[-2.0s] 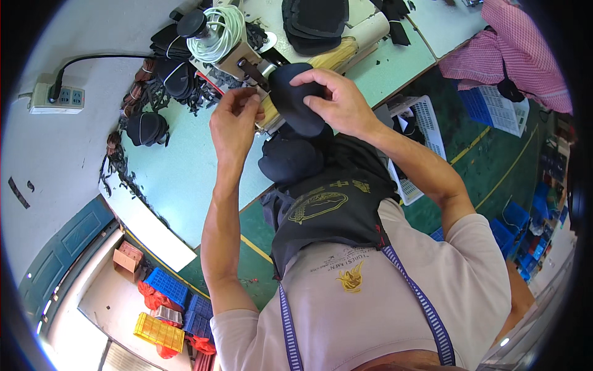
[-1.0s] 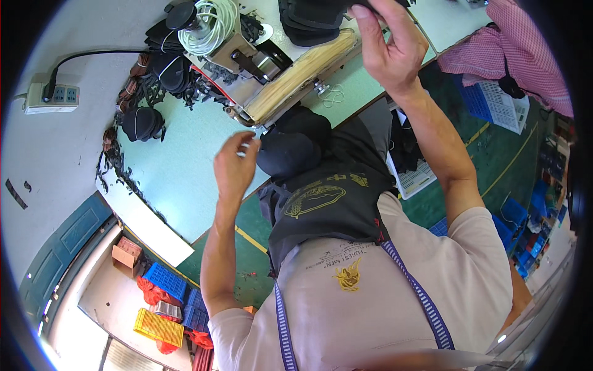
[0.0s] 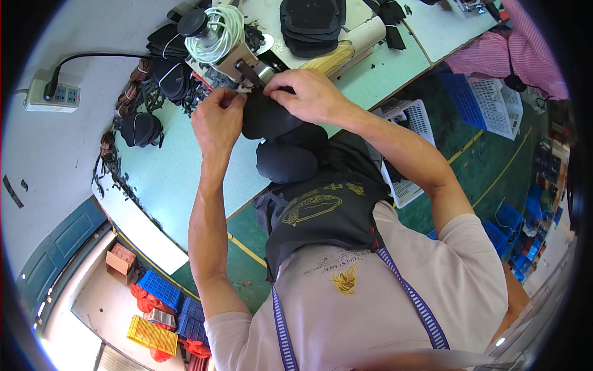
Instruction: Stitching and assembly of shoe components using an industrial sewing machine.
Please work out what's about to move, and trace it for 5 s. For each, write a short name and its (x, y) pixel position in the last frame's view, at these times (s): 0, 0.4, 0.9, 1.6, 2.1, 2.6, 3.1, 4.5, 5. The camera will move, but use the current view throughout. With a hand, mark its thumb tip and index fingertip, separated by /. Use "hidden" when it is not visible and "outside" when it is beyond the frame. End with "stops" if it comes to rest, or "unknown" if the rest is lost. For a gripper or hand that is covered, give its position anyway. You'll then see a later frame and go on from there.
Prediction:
black oval shoe piece: (271, 114) (298, 107) (281, 115) (251, 127) (357, 16) (312, 16) stops
black oval shoe piece: (286, 162) (286, 162) (286, 162) (286, 162) (286, 162) (282, 152) (269, 116) (284, 124) (266, 117)
left hand: (242, 95)/(235, 96) (255, 108)/(248, 103) (249, 93)/(241, 89) (240, 99)/(236, 99) (262, 142)/(258, 136) (263, 136)/(263, 129) (241, 95)/(235, 97) (253, 110)/(253, 108) (247, 89)/(241, 88)
right hand: (277, 98)/(269, 92) (308, 101)/(288, 91) (288, 102)/(278, 95) (268, 123)/(257, 112) (357, 30)/(347, 8) (294, 138)/(282, 139) (276, 97)/(270, 89) (288, 128)/(276, 105) (276, 115)/(266, 99)

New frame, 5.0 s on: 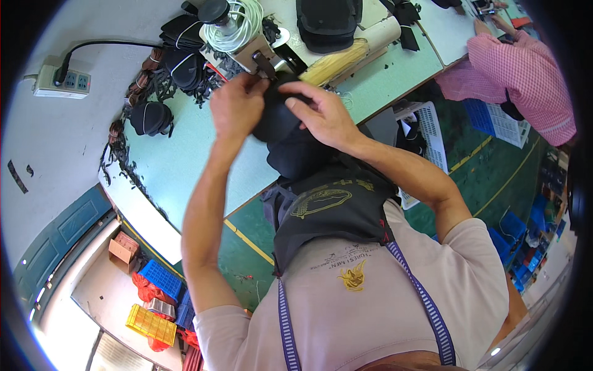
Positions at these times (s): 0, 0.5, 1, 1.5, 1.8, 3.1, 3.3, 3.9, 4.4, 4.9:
black oval shoe piece: (277, 111) (327, 11) (327, 11) (327, 11) (327, 11) (327, 11) (327, 11) hidden hidden hidden
black oval shoe piece: hidden (305, 149) (292, 131) (281, 109) (303, 89) (268, 121) (278, 110) (325, 13) stops
black oval shoe piece: hidden hidden hidden hidden hidden hidden hidden (300, 147) (286, 106) (298, 88)
left hand: (259, 82)/(253, 82) (291, 158)/(288, 144) (268, 113)/(268, 106) (257, 86)/(250, 86) (263, 89)/(260, 90) (256, 94)/(248, 94) (259, 84)/(252, 82) (278, 155)/(269, 143) (257, 97)/(255, 96) (263, 87)/(256, 87)
right hand: (288, 109)/(278, 93) (368, 35)/(352, 22) (300, 116)/(289, 111) (289, 88)/(285, 83) (311, 76)/(300, 70) (285, 122)/(276, 108) (287, 105)/(281, 90) (354, 50)/(336, 44) (298, 101)/(287, 93) (306, 75)/(298, 67)

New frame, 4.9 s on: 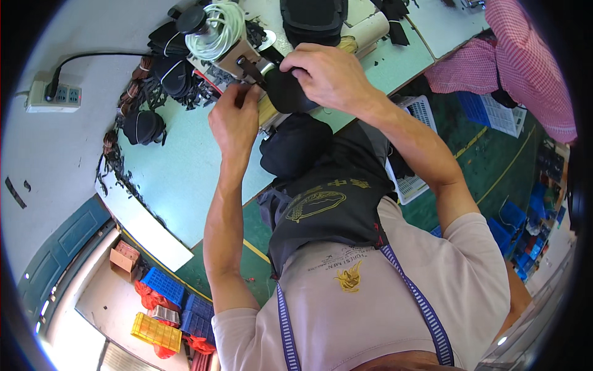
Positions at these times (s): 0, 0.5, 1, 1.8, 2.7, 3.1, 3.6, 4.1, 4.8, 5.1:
black oval shoe piece: (290, 90) (276, 119) (287, 118) (367, 11) (315, 7) (315, 7) (315, 7) (315, 7) (315, 7) hidden
black oval shoe piece: hidden hidden hidden (297, 147) (278, 108) (282, 96) (278, 120) (291, 110) (300, 44) outside
left hand: (255, 90)/(248, 90) (249, 100)/(244, 94) (259, 104)/(259, 104) (265, 136)/(259, 132) (248, 100)/(248, 97) (252, 88)/(247, 89) (248, 103)/(245, 100) (259, 102)/(258, 100) (256, 107)/(250, 111) (281, 158)/(267, 146)
right hand: (298, 76)/(289, 69) (285, 106)/(274, 97) (292, 114)/(282, 96) (360, 22)/(352, 3) (289, 101)/(279, 92) (289, 80)/(281, 74) (287, 110)/(276, 101) (301, 108)/(287, 90) (316, 44)/(320, 6) (339, 25)/(318, 8)

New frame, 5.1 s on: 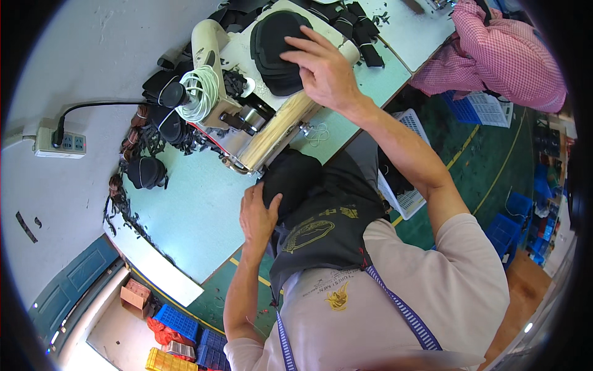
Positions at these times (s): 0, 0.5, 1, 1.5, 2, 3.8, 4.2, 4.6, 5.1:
black oval shoe piece: (290, 182) (290, 182) (290, 182) (280, 186) (271, 158) (277, 141) (253, 165) (269, 129) (280, 50)
left hand: (275, 194)/(261, 185) (270, 192)/(260, 182) (278, 187)/(267, 173) (271, 186)/(266, 174) (244, 151)/(241, 144) (242, 135)/(242, 136) (238, 144)/(233, 144) (239, 139)/(234, 141) (268, 199)/(259, 194)
right hand: (307, 64)/(285, 52) (296, 106)/(284, 108) (290, 151)/(282, 155) (292, 175)/(282, 176) (270, 145)/(262, 141) (284, 138)/(271, 126) (267, 165)/(256, 152) (276, 109)/(265, 89) (307, 107)/(291, 110)

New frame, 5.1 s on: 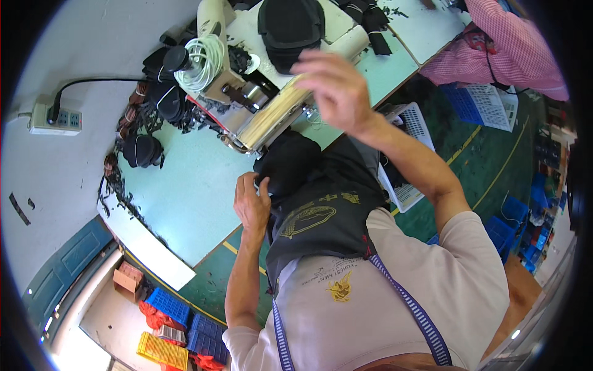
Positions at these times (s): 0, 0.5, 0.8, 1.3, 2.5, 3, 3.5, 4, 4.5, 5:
black oval shoe piece: (286, 165) (270, 129) (267, 124) (286, 143) (251, 145) (287, 51) (293, 28) stops
black oval shoe piece: hidden hidden hidden hidden hidden (287, 162) (293, 166) (267, 132) (288, 116) (271, 136)
left hand: (267, 180)/(257, 174) (240, 118)/(237, 118) (240, 109)/(234, 111) (249, 133)/(249, 126) (237, 121)/(231, 122) (253, 137)/(248, 137) (274, 162)/(270, 153) (240, 116)/(234, 116) (247, 124)/(243, 120) (241, 116)/(235, 113)
right hand: (316, 86)/(299, 86) (277, 117)/(269, 113) (271, 106)/(265, 102) (293, 134)/(273, 126) (269, 143)/(258, 128) (316, 56)/(306, 34) (295, 133)/(282, 136) (272, 115)/(267, 109) (295, 106)/(282, 100) (276, 124)/(266, 117)

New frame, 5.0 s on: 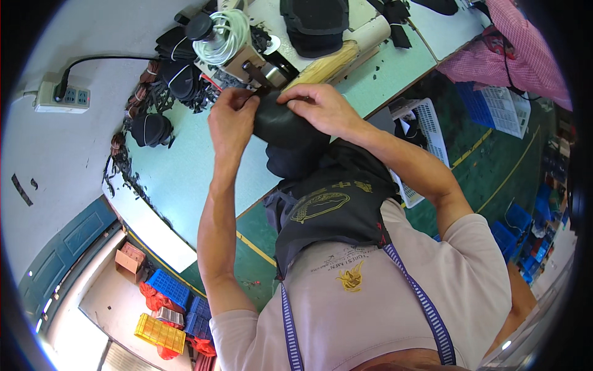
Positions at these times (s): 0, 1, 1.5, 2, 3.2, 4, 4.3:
black oval shoe piece: (285, 120) (277, 114) (312, 14) stops
black oval shoe piece: (296, 160) (296, 160) (296, 160) (285, 127) (284, 124) (293, 122) (261, 125)
left hand: (255, 98)/(249, 95) (261, 89)/(252, 89) (290, 160)/(279, 145) (258, 114)/(260, 110) (255, 109)/(254, 103) (261, 107)/(261, 107) (253, 97)/(245, 96)
right hand: (291, 108)/(282, 100) (288, 94)/(281, 78) (357, 35)/(341, 26) (297, 117)/(285, 112) (298, 122)/(284, 110) (295, 123)/(283, 101) (279, 123)/(269, 112)

